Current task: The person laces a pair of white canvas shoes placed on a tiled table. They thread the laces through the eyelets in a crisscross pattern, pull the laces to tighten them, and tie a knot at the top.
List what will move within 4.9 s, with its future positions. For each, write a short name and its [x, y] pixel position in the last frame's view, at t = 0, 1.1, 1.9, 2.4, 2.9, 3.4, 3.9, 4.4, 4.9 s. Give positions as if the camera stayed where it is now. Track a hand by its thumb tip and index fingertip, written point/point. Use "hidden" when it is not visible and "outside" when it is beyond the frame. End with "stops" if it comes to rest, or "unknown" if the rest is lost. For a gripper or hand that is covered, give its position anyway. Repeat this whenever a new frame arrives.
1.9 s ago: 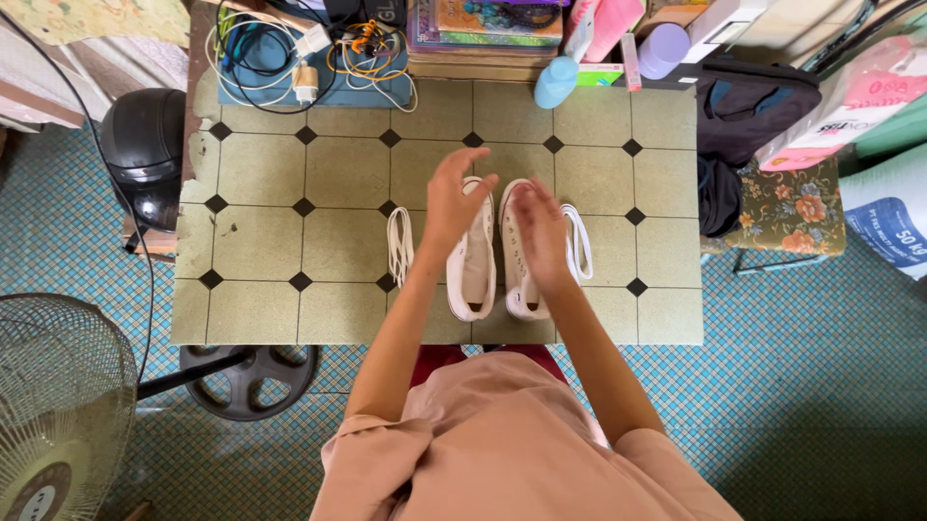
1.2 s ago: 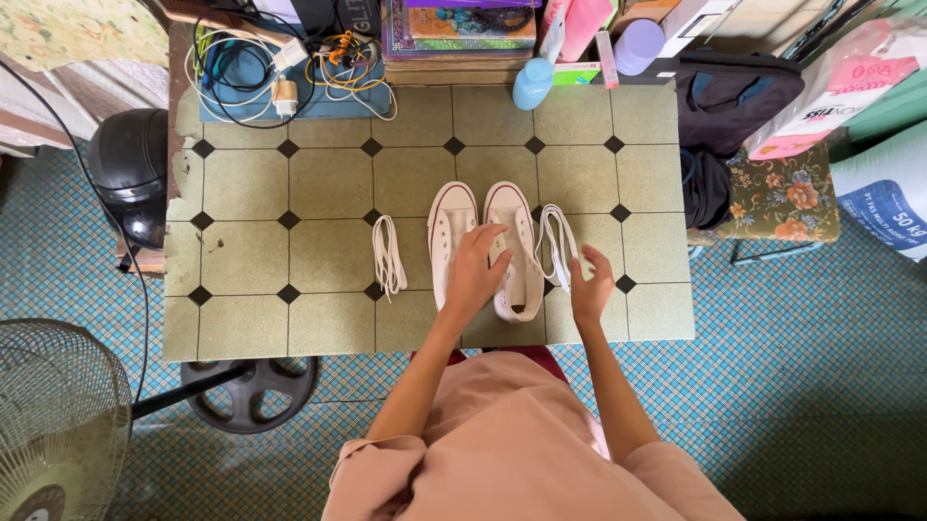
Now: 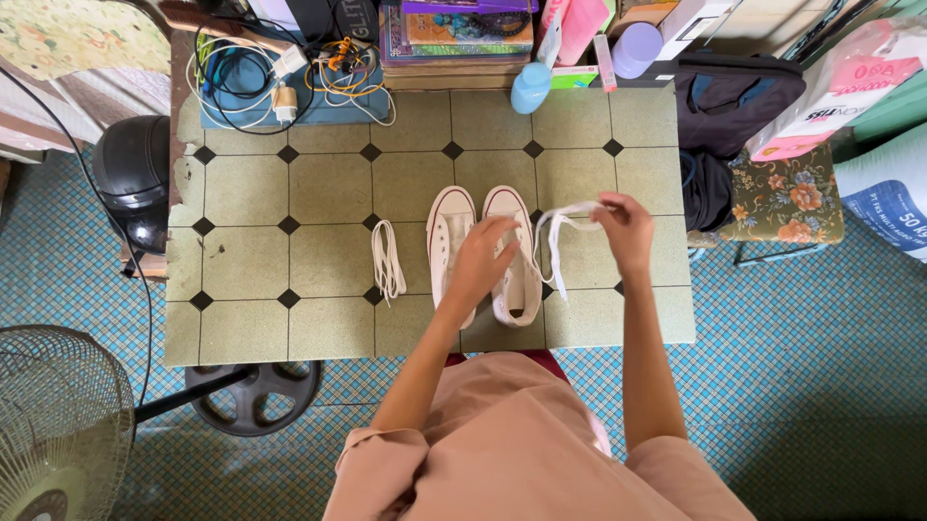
white shoelace: [558, 224] [555, 186] [507, 202] [478, 212] [445, 210] [439, 215] [439, 215] [439, 216] [441, 226]
left hand: [515, 244]/[516, 225] [468, 222]/[480, 205] [371, 207]/[376, 196] [312, 201]/[314, 192] [249, 179]/[254, 176] [250, 183]/[253, 184] [252, 194]/[259, 187] [253, 200]/[251, 192] [245, 204]/[251, 222]
right hand: [598, 211]/[602, 196] [619, 168]/[608, 157] [622, 198]/[607, 188] [620, 223]/[612, 218] [608, 232]/[606, 239] [608, 228]/[605, 235] [610, 229]/[606, 236] [617, 231]/[614, 241] [626, 233]/[625, 244]

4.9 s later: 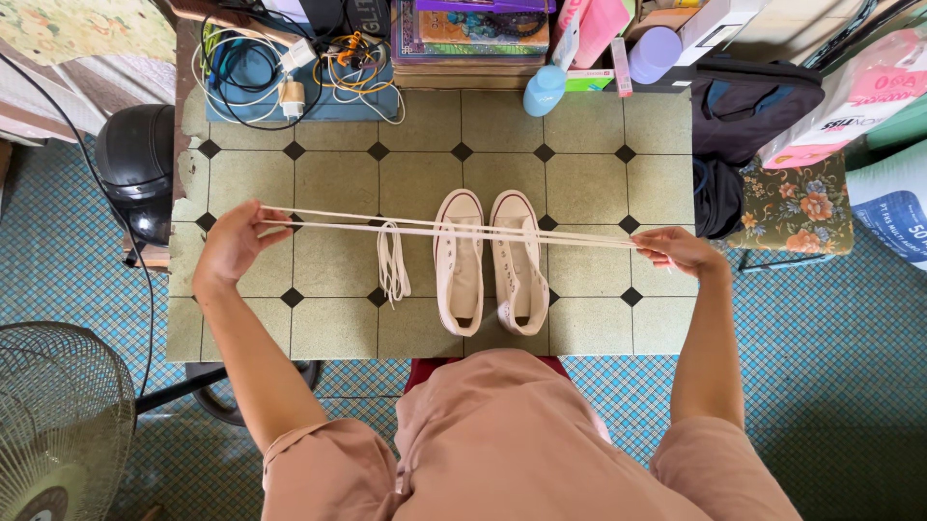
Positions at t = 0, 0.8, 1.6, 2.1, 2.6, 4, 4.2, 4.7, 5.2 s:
white shoelace: [449, 229] [458, 243] [434, 242] [463, 236] [480, 231] [499, 244] [496, 238] [479, 231] [495, 239]
left hand: [252, 202]/[258, 220] [321, 195]/[331, 206] [393, 194]/[392, 208] [384, 217]/[386, 231] [372, 213]/[378, 231] [472, 236]/[472, 243] [448, 228]/[448, 239] [386, 215]/[393, 225] [465, 228]/[465, 229]
right hand: [634, 239]/[632, 250] [591, 247]/[600, 233] [433, 219]/[434, 234] [511, 226]/[509, 237] [587, 205]/[584, 223] [521, 237]/[524, 251] [539, 230]/[541, 247] [588, 218]/[586, 234] [535, 237]/[537, 246]

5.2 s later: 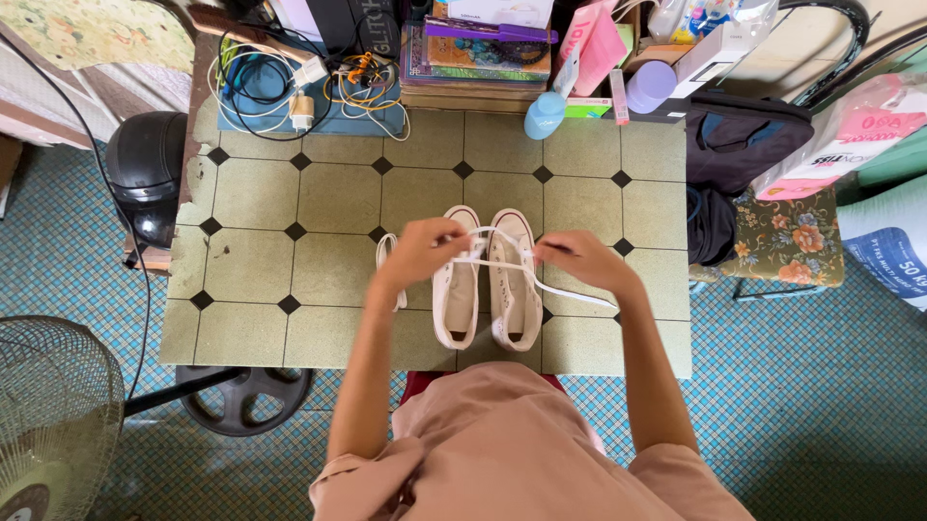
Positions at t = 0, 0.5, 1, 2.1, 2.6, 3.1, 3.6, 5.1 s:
white shoelace: [497, 252] [508, 259] [506, 257] [494, 263] [505, 257] [520, 232] [521, 230] [509, 253]
left hand: [467, 240]/[468, 241] [491, 249]/[491, 260] [477, 236]/[477, 249] [461, 179]/[464, 185] [490, 217]/[488, 217] [512, 248]/[507, 248] [511, 250]/[509, 250] [490, 254]/[483, 256]
right hand: [535, 251]/[537, 260] [521, 257]/[520, 267] [538, 279]/[537, 276] [533, 253]/[535, 243] [525, 250]/[527, 241] [526, 252]/[532, 242] [525, 251]/[529, 241] [519, 215]/[516, 210]

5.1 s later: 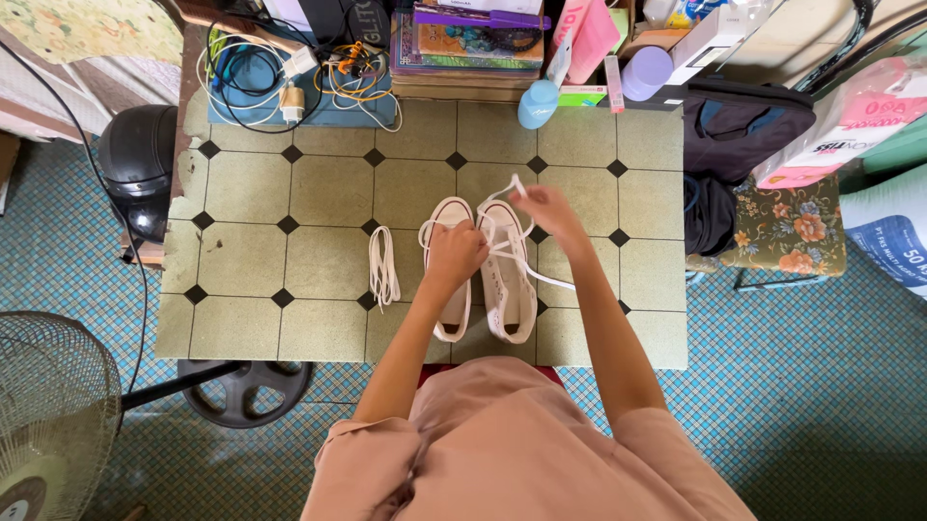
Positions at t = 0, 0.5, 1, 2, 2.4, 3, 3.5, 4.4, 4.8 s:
white shoelace: [505, 245] [504, 224] [492, 233] [531, 248] [528, 244] [512, 237] [511, 241] [529, 242] [538, 241]
left hand: [486, 246]/[479, 248] [494, 245]/[486, 245] [486, 150]/[491, 153] [471, 218]/[473, 226] [479, 221]/[480, 226] [483, 222]/[485, 228] [492, 216]/[492, 223] [499, 233]/[496, 236] [499, 229]/[495, 230]
right hand: [515, 206]/[512, 201] [497, 250]/[497, 244] [501, 260]/[497, 251] [609, 252]/[606, 236] [585, 222]/[587, 210] [515, 244]/[521, 243] [517, 242]/[523, 240] [546, 234]/[543, 236] [588, 234]/[593, 228]

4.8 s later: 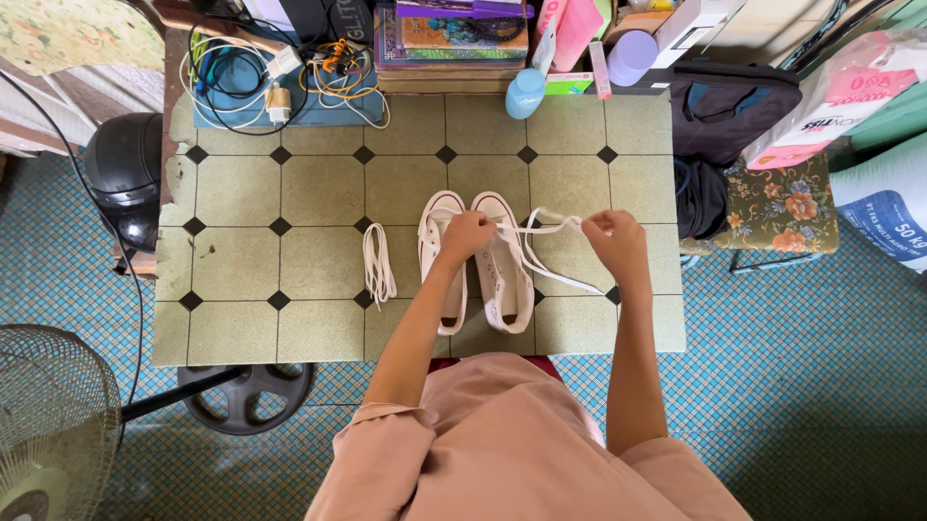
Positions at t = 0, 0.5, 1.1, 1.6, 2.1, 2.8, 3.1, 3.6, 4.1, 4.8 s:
white shoelace: [532, 236] [529, 228] [519, 234] [517, 237] [522, 242] [523, 234] [553, 224] [504, 235] [499, 229] [490, 214]
left hand: [492, 225]/[488, 227] [492, 226]/[488, 230] [493, 229]/[492, 236] [497, 230]/[496, 234] [499, 227]/[494, 236] [496, 226]/[494, 237] [493, 222]/[493, 235] [476, 201]/[473, 222] [459, 188]/[467, 209] [471, 210]/[482, 227]
right hand: [581, 227]/[586, 221] [511, 237]/[515, 231] [513, 237]/[518, 235] [514, 235]/[519, 235] [522, 232]/[527, 231] [526, 236]/[531, 226] [508, 225]/[500, 216] [497, 214]/[496, 208] [497, 219]/[497, 198] [501, 178]/[472, 178]

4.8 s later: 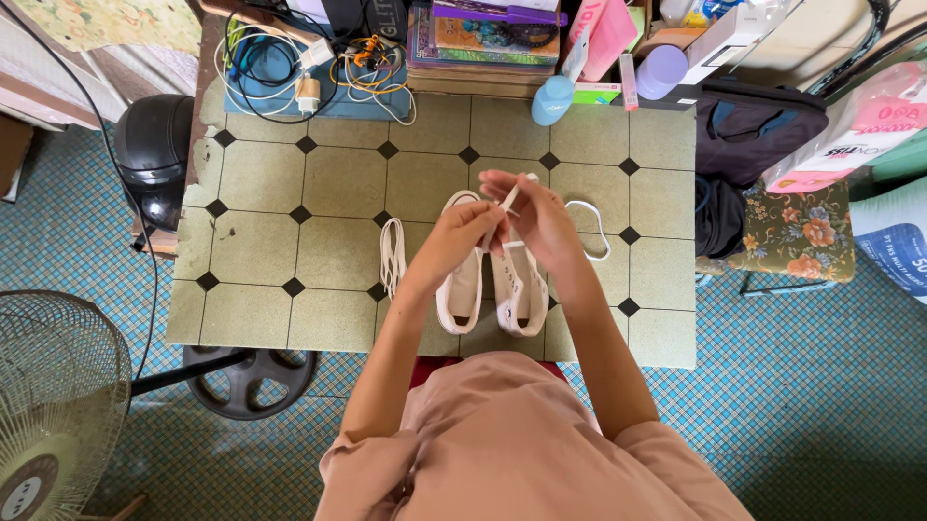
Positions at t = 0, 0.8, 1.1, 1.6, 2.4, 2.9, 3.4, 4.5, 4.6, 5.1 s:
white shoelace: [514, 214] [528, 220] [504, 215] [527, 210] [529, 201] [551, 211] [555, 208] [553, 210] [553, 210] [543, 211]
left hand: [497, 209]/[506, 227] [479, 203]/[498, 221] [492, 209]/[509, 230] [488, 256]/[499, 273] [469, 234]/[473, 225] [473, 204]/[476, 200] [484, 231]/[478, 227] [479, 218]/[475, 218] [476, 211]/[474, 211] [457, 185]/[456, 179]
right hand: [527, 179]/[498, 177] [492, 220]/[503, 236] [528, 199]/[480, 208] [569, 152]/[534, 143] [551, 178]/[540, 159] [534, 212]/[533, 190] [511, 239]/[510, 234] [505, 242]/[509, 238] [505, 242]/[509, 238] [534, 251]/[540, 246]

